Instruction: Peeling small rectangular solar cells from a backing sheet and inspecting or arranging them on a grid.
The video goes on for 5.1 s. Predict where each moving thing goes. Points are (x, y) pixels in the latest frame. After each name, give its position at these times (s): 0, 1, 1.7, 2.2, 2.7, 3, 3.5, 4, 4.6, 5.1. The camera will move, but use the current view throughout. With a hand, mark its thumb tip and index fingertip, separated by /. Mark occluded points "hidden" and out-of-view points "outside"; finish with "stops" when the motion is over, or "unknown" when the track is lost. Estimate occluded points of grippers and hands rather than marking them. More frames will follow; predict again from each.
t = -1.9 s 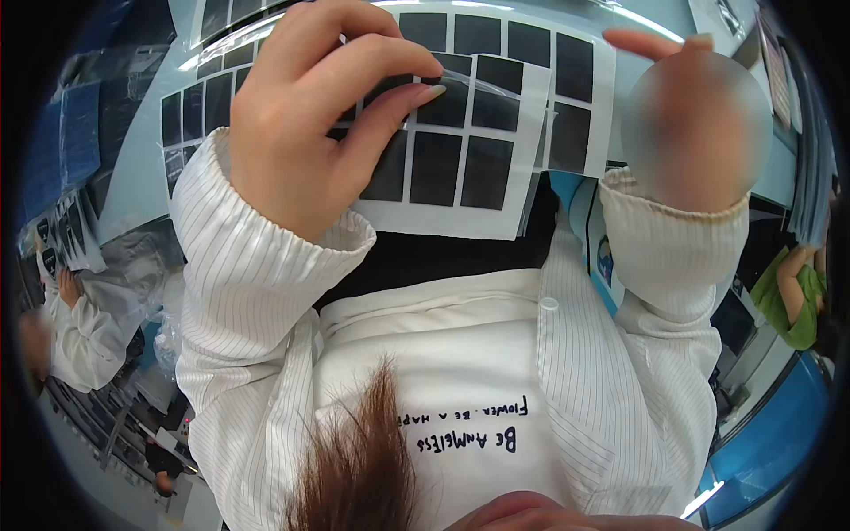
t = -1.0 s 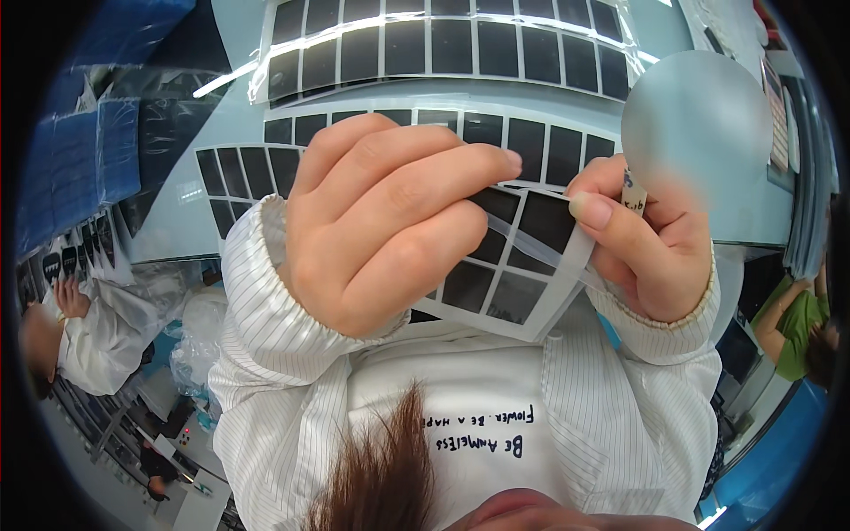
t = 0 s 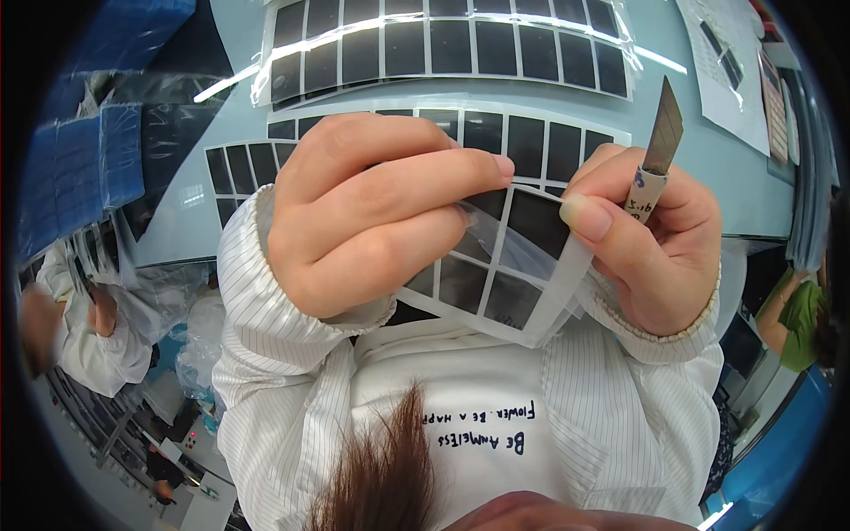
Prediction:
craft knife with taped handle: (652, 166) (592, 211) (615, 169) (616, 106) (618, 143) (592, 149) (618, 158) (724, 270) (599, 248) (644, 145)
two-row cell sheet with clear film: (425, 246) (413, 247) (410, 223) (408, 184) (411, 177) (406, 169) (403, 160) (400, 161) (386, 161) (386, 161)
small black rectangular cell: (534, 231) (531, 236) (546, 214) (552, 151) (548, 146) (547, 144) (562, 150) (575, 213) (330, 259) hidden
left hand: (437, 200)/(445, 205) (428, 191)/(437, 217) (423, 210)/(452, 198) (406, 197)/(419, 188) (402, 202)/(394, 192) (430, 207)/(422, 177) (442, 194)/(481, 136) (410, 211)/(430, 137) (307, 269)/(301, 262) (206, 207)/(197, 197)
right hand: (576, 218)/(572, 218) (557, 190)/(543, 250) (586, 171)/(561, 188) (580, 119)/(573, 130) (585, 146)/(585, 96) (562, 165)/(563, 109) (571, 161)/(585, 130) (623, 207)/(634, 176) (557, 188)/(552, 131) (604, 131)/(597, 95)

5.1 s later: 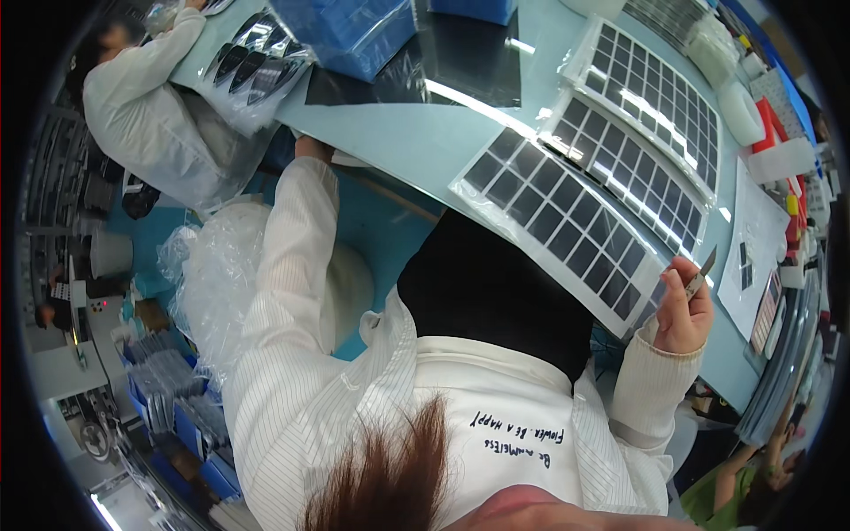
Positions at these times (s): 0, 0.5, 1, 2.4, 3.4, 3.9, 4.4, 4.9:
craft knife with taped handle: (699, 279) (683, 292) (661, 306) (718, 313) stops
two-row cell sheet with clear film: (558, 223) (558, 223) (558, 223) (606, 237) (676, 263) stops
small black rectangular cell: hidden hidden hidden hidden hidden (727, 246) (729, 259) (736, 289)
small backing strip with spare cells: (745, 265) (745, 265) (745, 265) (734, 263) (751, 266) (721, 268) (718, 269) (732, 227)
left hand: (328, 143)/(327, 130) (315, 138)/(313, 127) (569, 318)/(601, 301) (597, 304)/(607, 272) (695, 270)/(708, 244) (726, 244)/(729, 233) (719, 252)/(713, 230) (723, 261)/(715, 271)
right hand: (674, 276)/(677, 258) (650, 294)/(654, 274) (624, 310)/(616, 285) (749, 251)/(759, 249) (754, 279)/(750, 272) (734, 272)/(744, 252) (736, 285)/(757, 268) (750, 309)/(770, 289)

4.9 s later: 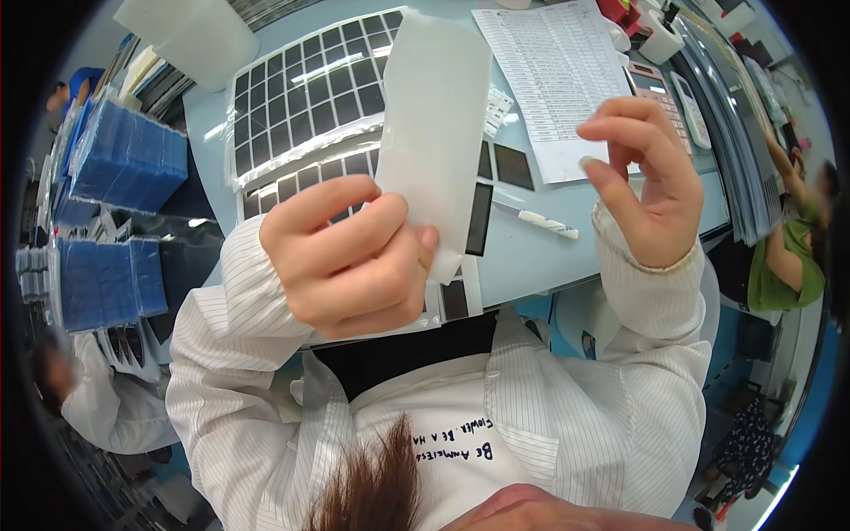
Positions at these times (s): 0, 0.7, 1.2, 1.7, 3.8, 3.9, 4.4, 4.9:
two-row cell sheet with clear film: (428, 303) (428, 303) (428, 303) (428, 303) (327, 297) stops
small black rectangular cell: (479, 219) (481, 282) (475, 295) (648, 157) (486, 237) (484, 228) (433, 234) (420, 263)
small backing strip with spare cells: (432, 139) (465, 191) (472, 201) (534, 71) (542, 82) stops
left hand: (414, 221)/(400, 254) (415, 278)/(401, 303) (416, 287)/(401, 313) (527, 55)/(514, 39) (406, 276)/(408, 227) (406, 277)/(403, 237) (370, 301)/(378, 286) (373, 311)/(377, 299)
right hand: (576, 181)/(579, 131) (513, 269)/(472, 238) (526, 259)/(483, 225) (667, 156)/(621, 132) (498, 253)/(486, 208) (495, 235)/(485, 207) (444, 207)/(440, 213) (425, 244)/(433, 242)

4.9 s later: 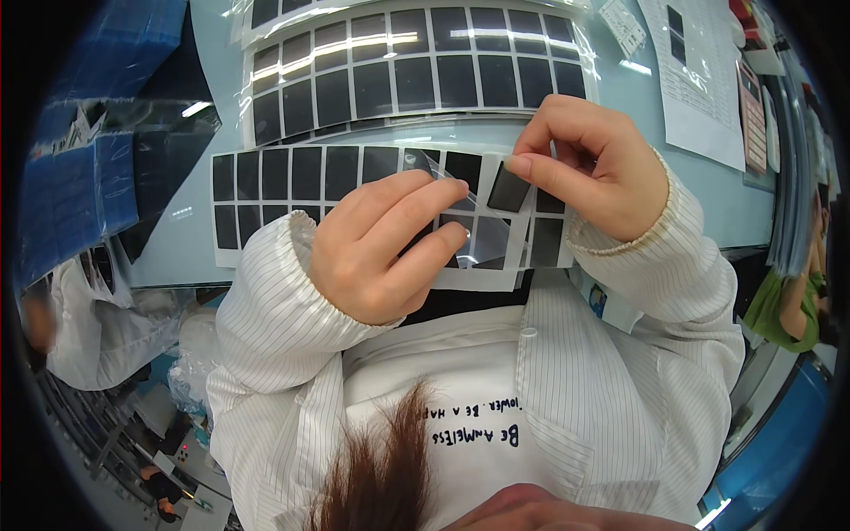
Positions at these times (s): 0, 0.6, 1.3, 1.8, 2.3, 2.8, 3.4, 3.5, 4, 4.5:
two-row cell sheet with clear film: (365, 212) (368, 213) (366, 214) (364, 213) (368, 206) (379, 222) (402, 325) (413, 277) (442, 83) (414, 58)
two-row cell sheet with clear film: (549, 236) (549, 236) (549, 236) (551, 220) (553, 206) (555, 251) (395, 338) (400, 299) (438, 85) hidden
small black rectangular cell: (510, 186) (505, 189) (501, 190) (500, 184) (509, 176) (537, 212) hidden hidden hidden hidden
left hand: (427, 238)/(441, 224) (418, 242)/(447, 237) (455, 253)/(492, 226) (450, 258)/(488, 229) (439, 303)/(428, 226) (419, 267)/(444, 242) (417, 394)/(442, 398) (395, 361)/(433, 372) (301, 204)/(306, 136) (339, 127)/(362, 87)
right hand: (524, 164)/(533, 164) (521, 164)/(528, 163) (524, 168)/(528, 156) (532, 217)/(526, 161) (563, 243)/(579, 179) (519, 312)/(551, 234) (441, 200)/(407, 232) (459, 188)/(423, 173) (547, 96)/(531, 73) (617, 202)/(638, 152)

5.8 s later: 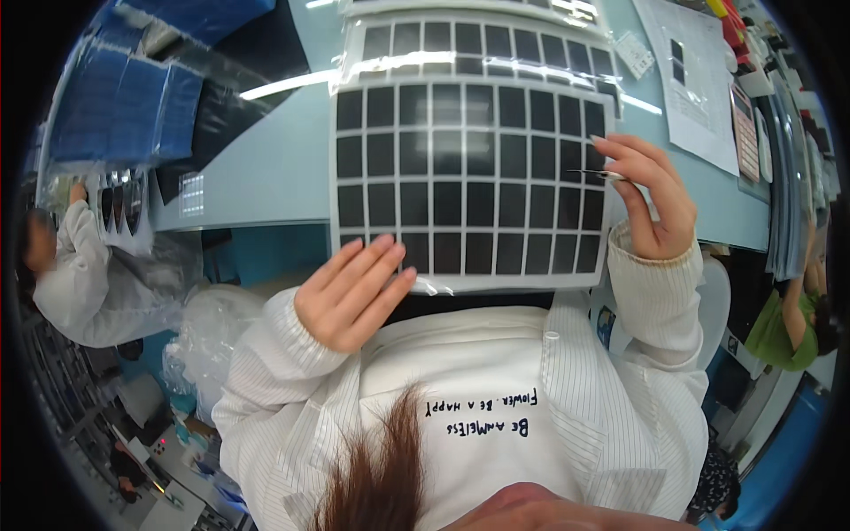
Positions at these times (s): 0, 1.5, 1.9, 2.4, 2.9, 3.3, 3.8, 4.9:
craft knife with taped handle: (604, 174) (381, 235) (364, 232) (461, 232) (589, 232) (644, 246) (592, 269) (668, 243)
wide sheet of black cells: (471, 183) (435, 212) (439, 212) (451, 225) (459, 224) (466, 176) stops
two-row sheet of black cells: hidden hidden hidden hidden hidden (451, 304) (473, 264) (461, 187)
left hand: (392, 284)/(400, 268) (383, 252)/(394, 250) (384, 257)/(394, 254) (376, 248)/(381, 268) (359, 248)/(365, 260) (367, 299)/(377, 286) (400, 286)/(443, 219) (401, 210)/(430, 178)
right hand: (628, 178)/(615, 166) (419, 241)/(389, 222) (427, 255)/(378, 219) (514, 251)/(471, 222) (620, 251)/(604, 229) (668, 251)/(659, 237) (552, 282)/(553, 261) (636, 243)/(624, 245)

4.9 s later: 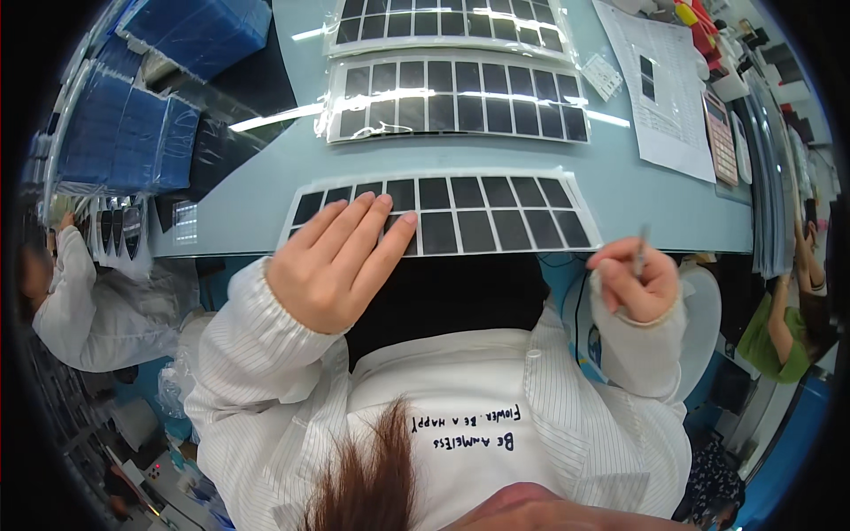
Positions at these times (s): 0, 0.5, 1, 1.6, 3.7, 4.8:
craft knife with taped handle: (640, 255) (686, 221) (671, 180) (684, 185) hidden hidden
wide sheet of black cells: (438, 210) (502, 100) (560, 34) (483, 152) (483, 152) (490, 145)
two-row sheet of black cells: (438, 216) (517, 50) outside (456, 117) (448, 114) (479, 105)
stack of wide cell sheets: (449, 23) (449, 23) (449, 23) (449, 23) outside outside
stack of two-row cell sheets: (458, 100) (458, 100) (458, 100) (458, 100) (458, 100) (484, 107)
left hand: (381, 240)/(406, 209) (393, 37)/(418, 4) unknown
right hand: (607, 258)/(597, 261) (652, 217)/(643, 217) (653, 169)/(624, 192) (675, 169)/(652, 182) (556, 27)/(583, 9) (548, 126)/(559, 55)

